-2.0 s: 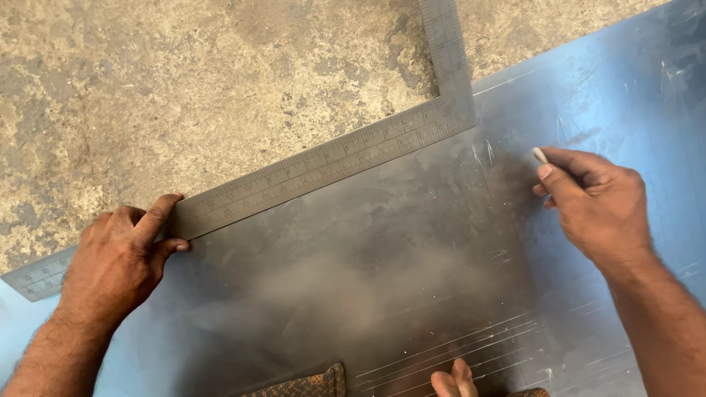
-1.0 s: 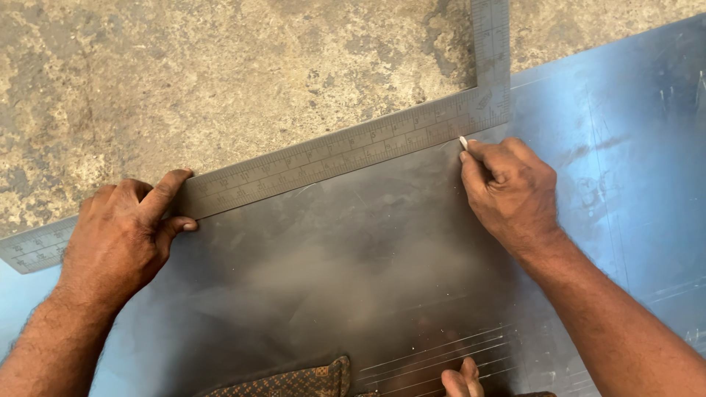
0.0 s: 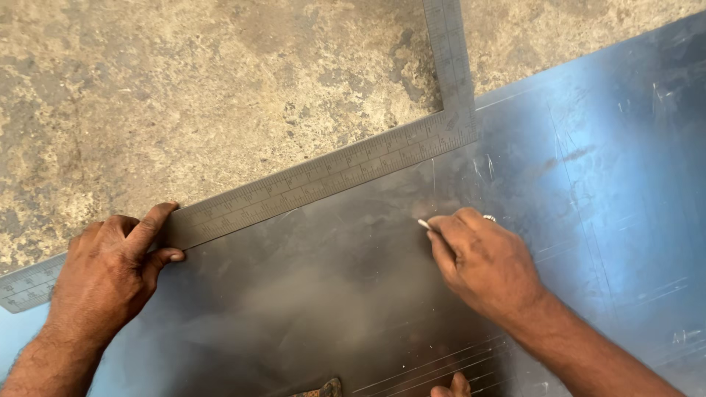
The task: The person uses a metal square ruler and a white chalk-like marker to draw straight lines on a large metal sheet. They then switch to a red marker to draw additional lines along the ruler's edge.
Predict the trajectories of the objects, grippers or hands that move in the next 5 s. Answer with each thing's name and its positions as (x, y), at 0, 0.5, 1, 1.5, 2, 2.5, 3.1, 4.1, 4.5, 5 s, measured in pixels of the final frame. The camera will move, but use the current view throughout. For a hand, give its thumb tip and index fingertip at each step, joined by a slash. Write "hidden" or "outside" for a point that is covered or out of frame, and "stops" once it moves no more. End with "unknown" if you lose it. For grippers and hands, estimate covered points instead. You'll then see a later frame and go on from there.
steel L-shaped square ruler: (307, 182) (309, 181) (312, 183) (314, 185) (319, 183) (317, 183) (323, 183) (313, 188) (291, 190) (294, 194)
small white chalk stick: (425, 224) (463, 179) (473, 164) (466, 156) (442, 165) (445, 203) (450, 162) (485, 116) (471, 118) (544, 85)
left hand: (179, 256)/(172, 206) (180, 255)/(172, 206) (182, 256)/(175, 207) (185, 257)/(178, 209) (193, 252)/(184, 203) (192, 251)/(183, 203) (193, 249)/(185, 202) (189, 257)/(181, 212) (163, 267)/(154, 216) (166, 269)/(158, 218)
right hand: (435, 241)/(436, 226) (472, 188)/(470, 184) (479, 173)/(479, 167) (467, 165)/(472, 162) (446, 171)/(447, 164) (450, 194)/(459, 195) (457, 172)/(457, 166) (485, 121)/(481, 120) (475, 125)/(467, 125) (542, 96)/(544, 88)

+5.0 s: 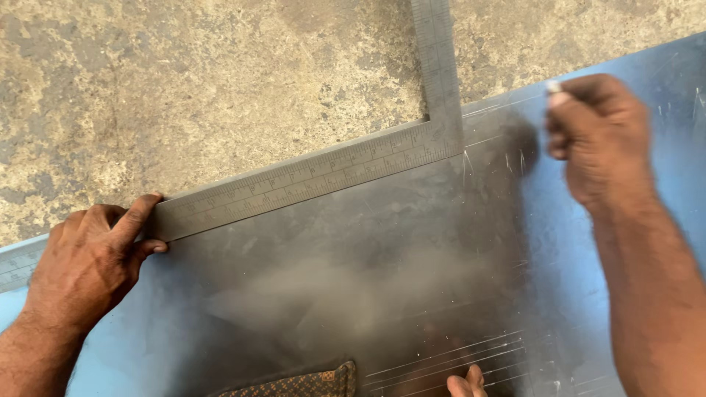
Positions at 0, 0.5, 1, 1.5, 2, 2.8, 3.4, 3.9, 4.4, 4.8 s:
steel L-shaped square ruler: (292, 182) (298, 179) (307, 178) (306, 181) (313, 181) (315, 183) stops
small white chalk stick: (554, 88) (622, 92) (393, 180) (396, 177) (402, 176) (405, 181) (406, 207) (382, 193) (382, 189) (391, 217)
left hand: (160, 250)/(153, 198) (171, 238)/(162, 198) (201, 235)/(192, 191) (205, 237)/(196, 195) (209, 236)/(200, 192) (213, 234)/(207, 190) stops
right hand: (551, 100)/(554, 91) (611, 112)/(618, 95) (396, 192)/(400, 183) (397, 186)/(399, 179) (403, 185)/(408, 187) (411, 188)/(413, 182) (407, 217)/(415, 207) (384, 201)/(389, 202) (385, 199)/(394, 205) (395, 222)/(401, 221)

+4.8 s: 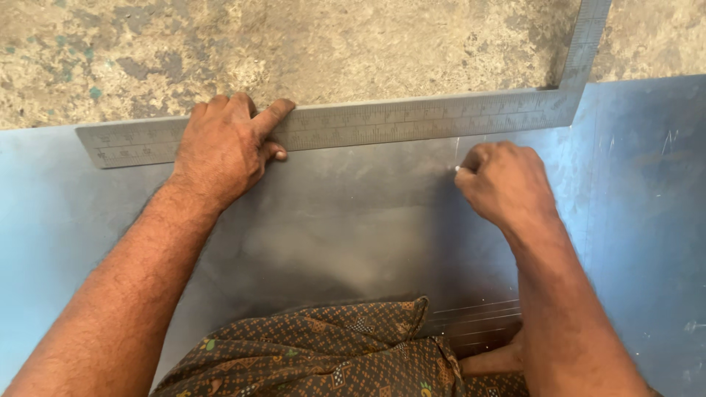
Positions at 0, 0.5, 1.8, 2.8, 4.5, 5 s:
steel L-shaped square ruler: (397, 122) (397, 121) (397, 123) (394, 129) (383, 135) (357, 132)
small white chalk stick: (458, 169) (463, 140) (450, 178) (459, 238) hidden hidden
left hand: (286, 152)/(286, 103) (286, 152)/(286, 103) (289, 152)/(290, 104) (296, 148)/(299, 100) (303, 166)/(301, 115) (269, 138)/(251, 94)
right hand: (463, 174)/(466, 174) (466, 149)/(469, 151) (457, 182)/(457, 181) (466, 234)/(477, 231) (445, 55)/(479, 68) (525, 299)/(516, 287)

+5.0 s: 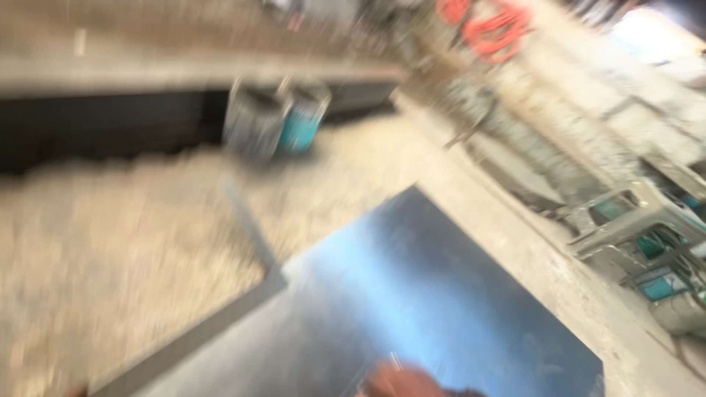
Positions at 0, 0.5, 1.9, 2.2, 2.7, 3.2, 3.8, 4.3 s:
steel L-shaped square ruler: (196, 339) hidden (276, 345) (280, 350) (290, 333) (285, 352) (284, 357) (287, 352)
small white chalk stick: hidden hidden (369, 333) (382, 296) (371, 284) (414, 295) (401, 313) (355, 310)
right hand: (346, 389)/(345, 386) outside (377, 337)/(373, 340) (384, 297)/(379, 298) (373, 285)/(366, 288) (417, 295)/(411, 297) (404, 316)/(402, 311) (357, 315)/(360, 313)

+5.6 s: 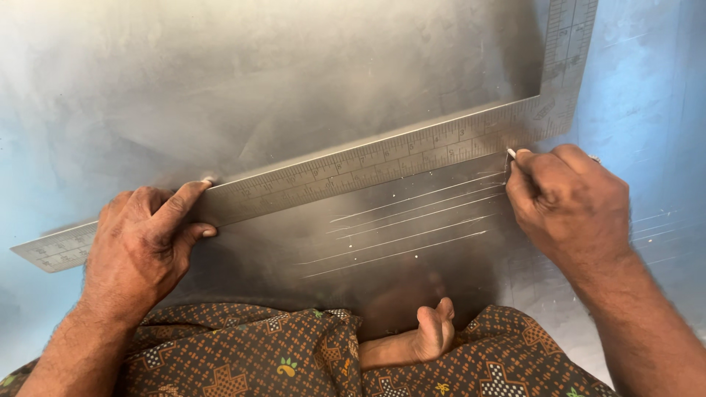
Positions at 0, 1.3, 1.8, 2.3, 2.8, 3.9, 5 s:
steel L-shaped square ruler: (362, 167) (322, 185) (317, 183) (331, 198) (357, 167) (377, 159) (377, 151)
small white chalk stick: (512, 153) (532, 113) (582, 98) (656, 184) outside (487, 163) (490, 164)
left hand: (212, 231)/(205, 182) (177, 249)/(145, 212) (181, 245)/(145, 215) (182, 248)/(155, 216) (220, 229)/(197, 196) (249, 216)/(220, 187) (246, 213)/(216, 182)
right hand: (515, 167)/(529, 172) (538, 120)/(528, 122) (587, 103)/(579, 105) outside (695, 300)/(685, 279) (487, 175)/(490, 164) (498, 175)/(501, 163)

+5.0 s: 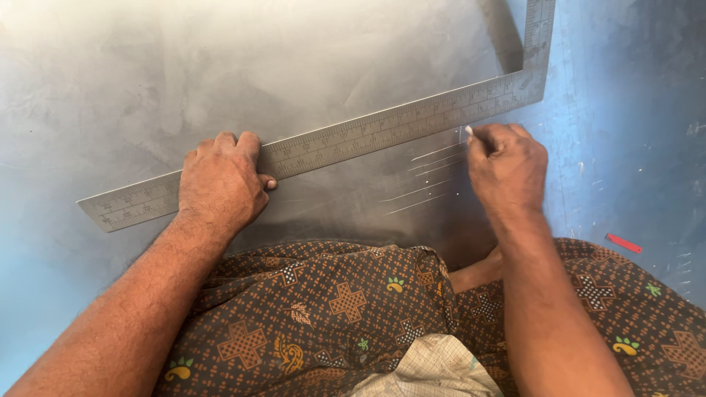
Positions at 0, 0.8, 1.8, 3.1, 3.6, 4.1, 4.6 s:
small white chalk stick: (469, 131) (454, 136) (439, 133) (437, 136) (428, 138) stops
right hand: (476, 137)/(476, 131) (462, 139)/(464, 135) (443, 143)/(443, 140) (441, 140)/(448, 138) (432, 145)/(432, 141) (431, 141)/(433, 142) (431, 142)/(431, 137)

